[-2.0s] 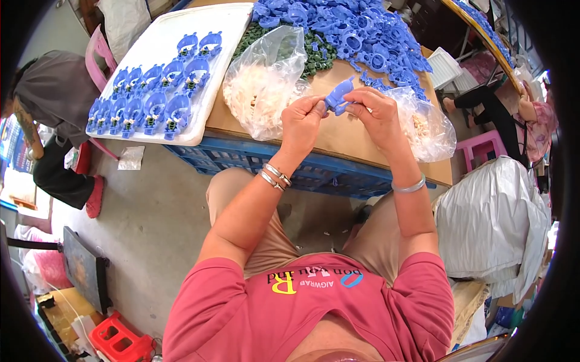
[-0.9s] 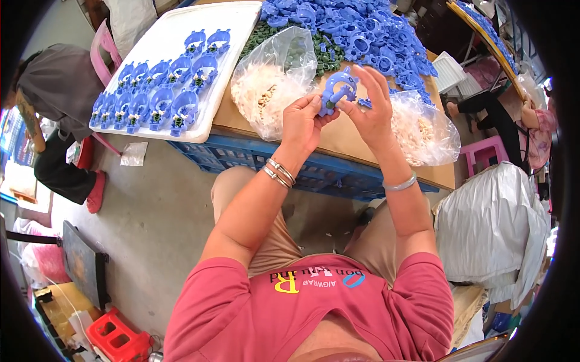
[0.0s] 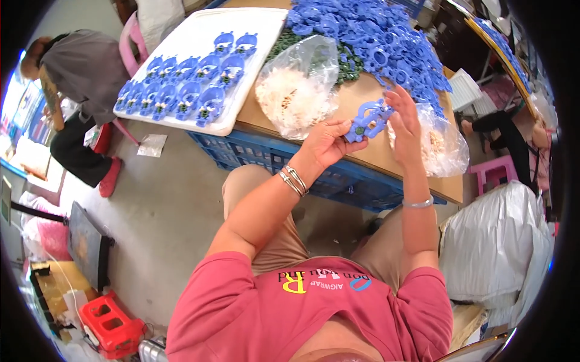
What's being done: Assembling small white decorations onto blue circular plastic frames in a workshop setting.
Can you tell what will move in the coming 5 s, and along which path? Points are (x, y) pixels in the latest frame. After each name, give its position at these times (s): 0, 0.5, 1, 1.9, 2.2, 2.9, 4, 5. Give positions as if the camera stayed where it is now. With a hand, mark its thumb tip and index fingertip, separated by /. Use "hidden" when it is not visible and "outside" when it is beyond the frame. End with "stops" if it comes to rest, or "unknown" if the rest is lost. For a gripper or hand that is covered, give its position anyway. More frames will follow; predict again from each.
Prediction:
blue bear-shaped plastic frame with decorations: (368, 120) (206, 19) (206, 41) stops
small blue plastic piece: hidden hidden hidden hidden hidden (377, 112) (360, 114) (360, 114)
left hand: (347, 120)/(356, 121) (200, 32)/(200, 32) (203, 43)/(199, 46) (349, 101)/(348, 89) (342, 127)/(344, 120) (343, 109)/(344, 105) (315, 94)/(315, 85) (322, 91)/(326, 89)
right hand: (389, 115)/(397, 90) (373, 145)/(374, 130) (369, 152)/(373, 136) (369, 148)/(367, 139) (381, 138)/(379, 131) (383, 111)/(378, 104) (362, 90)/(357, 82) (364, 82)/(358, 78)

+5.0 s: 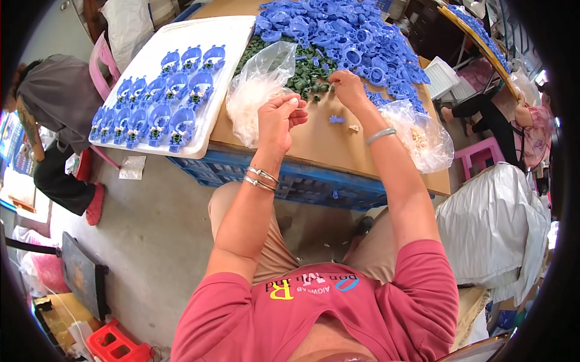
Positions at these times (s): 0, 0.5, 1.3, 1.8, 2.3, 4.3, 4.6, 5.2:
blue bear-shaped plastic frame: hidden hidden (345, 66) (346, 79) (331, 111) (316, 92) (317, 98) (324, 104)
small blue plastic piece: (336, 119) (336, 119) (336, 119) (336, 119) hidden (349, 122) (336, 138) (340, 140)
left hand: (293, 100)/(297, 97) (285, 101)/(289, 97) (289, 105)/(296, 102) (303, 106)/(305, 98) (325, 126)/(321, 95) (301, 99)/(313, 88) (306, 104)/(312, 95) (305, 104)/(318, 95)
right hand: (337, 83)/(330, 80) (316, 79)/(308, 65) (350, 76)/(350, 56) (355, 78)/(351, 65) (351, 105)/(338, 98) (356, 126)/(350, 112) (345, 144)/(339, 132) (363, 132)/(360, 126)

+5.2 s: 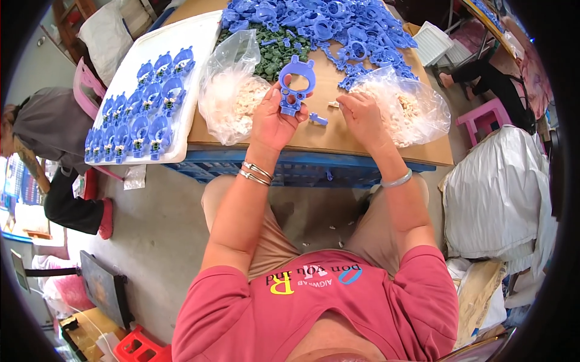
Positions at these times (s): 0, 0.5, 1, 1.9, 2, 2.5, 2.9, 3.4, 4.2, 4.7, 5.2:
blue bear-shaped plastic frame: (295, 84) (297, 86) (273, 78) (289, 80) (301, 85) (307, 84) (309, 91) (311, 92) (308, 102) (298, 115) (308, 91)
small dark green plastic insert: hidden hidden hidden (311, 90) (304, 99) (305, 103) (306, 107) (308, 111) (309, 113) (302, 117) (301, 105)
left hand: (275, 88)/(289, 77) (277, 90)/(291, 79) (259, 87)/(270, 77) (274, 88)/(285, 79) (287, 94)/(296, 83) (294, 95)/(303, 84) (293, 95)/(305, 89) (296, 95)/(307, 92) (292, 93)/(306, 96) (294, 96)/(305, 102) (287, 92)/(300, 90)
right hand: (344, 107)/(340, 101) (340, 113)/(333, 106) (332, 107)/(325, 101) (316, 89)/(320, 83) (311, 104)/(314, 99) (307, 99)/(312, 98) (306, 101)/(312, 99) (306, 98)/(312, 102) (321, 110)/(322, 108) (311, 117)/(313, 112) (312, 108)/(313, 103)

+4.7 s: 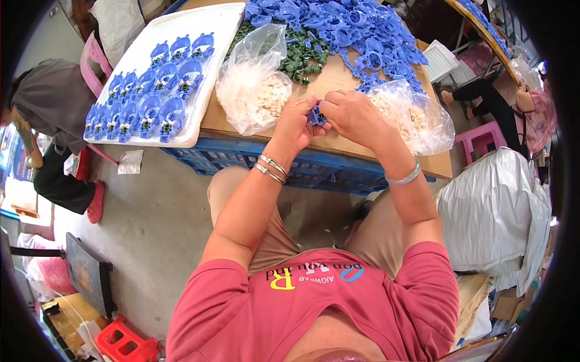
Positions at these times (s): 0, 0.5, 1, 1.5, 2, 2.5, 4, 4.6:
blue bear-shaped plastic frame: (316, 115) (328, 92) (325, 91) (329, 86) (316, 91) (312, 81) stops
small dark green plastic insert: (321, 117) (321, 105) (321, 105) (317, 103) (314, 102) (310, 96) hidden (310, 98)
left hand: (313, 96)/(324, 103) (308, 90)/(321, 90) (309, 92)/(321, 90) (298, 89)/(313, 84) (304, 91)/(311, 87) (295, 87)/(307, 83) (289, 89)/(308, 87) (293, 86)/(305, 82)
right hand: (330, 118)/(332, 114) (332, 109)/(334, 105) (333, 104)/(332, 100) (273, 95)/(262, 88) (316, 72)/(315, 66) (342, 122)/(332, 114) (255, 91)/(253, 91) (328, 92)/(322, 78)

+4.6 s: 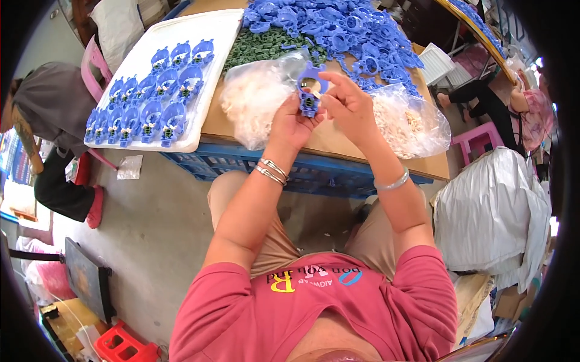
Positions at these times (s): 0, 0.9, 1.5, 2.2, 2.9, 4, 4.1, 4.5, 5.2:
blue bear-shaped plastic frame: (311, 89) (329, 102) (339, 109) (343, 110) (345, 110) (344, 110) (345, 110) (339, 108) (343, 111)
small dark green plastic insert: (308, 103) (326, 116) (333, 122) (335, 128) hidden hidden hidden hidden hidden
small white plastic decoration: hidden (353, 119) (340, 115) (339, 120) (338, 127) (340, 127) (341, 126) (339, 124) (340, 121)
left hand: (292, 92)/(303, 88) (311, 105)/(326, 102) (321, 111)/(336, 111) (326, 114)/(339, 111) (327, 117)/(338, 107) (329, 120)/(338, 108) stops
right hand: (326, 97)/(320, 83) (358, 116)/(351, 116) (351, 123)/(349, 116) (346, 125)/(348, 120) (345, 126)/(346, 124) (345, 128)/(347, 127) (346, 128)/(346, 128) (349, 127)/(348, 130) (344, 129)/(346, 130)

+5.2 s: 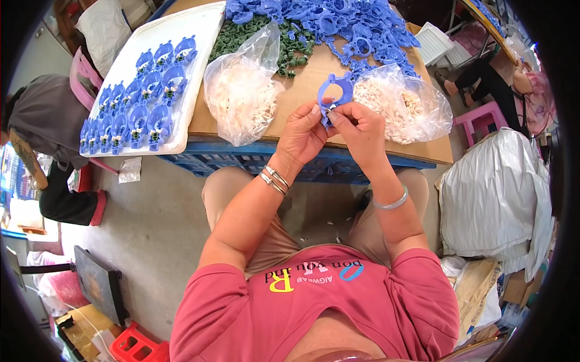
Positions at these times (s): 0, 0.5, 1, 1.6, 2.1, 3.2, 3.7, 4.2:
blue bear-shaped plastic frame: (333, 97) (326, 94) (316, 89) (311, 86) (301, 81) (319, 89) (328, 94) (331, 95)
small dark green plastic insert: hidden (323, 109) (315, 105) (310, 102) (303, 97) (318, 104) (327, 109) hidden
small white plastic decoration: (330, 109) (317, 106) (309, 100) (304, 98) (296, 92) (312, 99) (323, 106) hidden
left hand: (316, 107)/(328, 99) (308, 101)/(323, 96) (298, 97)/(313, 90) (292, 94)/(310, 88) (285, 91)/(300, 83) (299, 96)/(317, 92) (313, 103)/(324, 94) (317, 106)/(328, 96)
right hand: (335, 116)/(337, 117) (377, 92)/(379, 89) (401, 95)/(399, 96) (411, 95)/(413, 99) (341, 121)/(349, 124) (349, 107)/(347, 101) (343, 109)/(342, 101) (341, 109)/(344, 103)

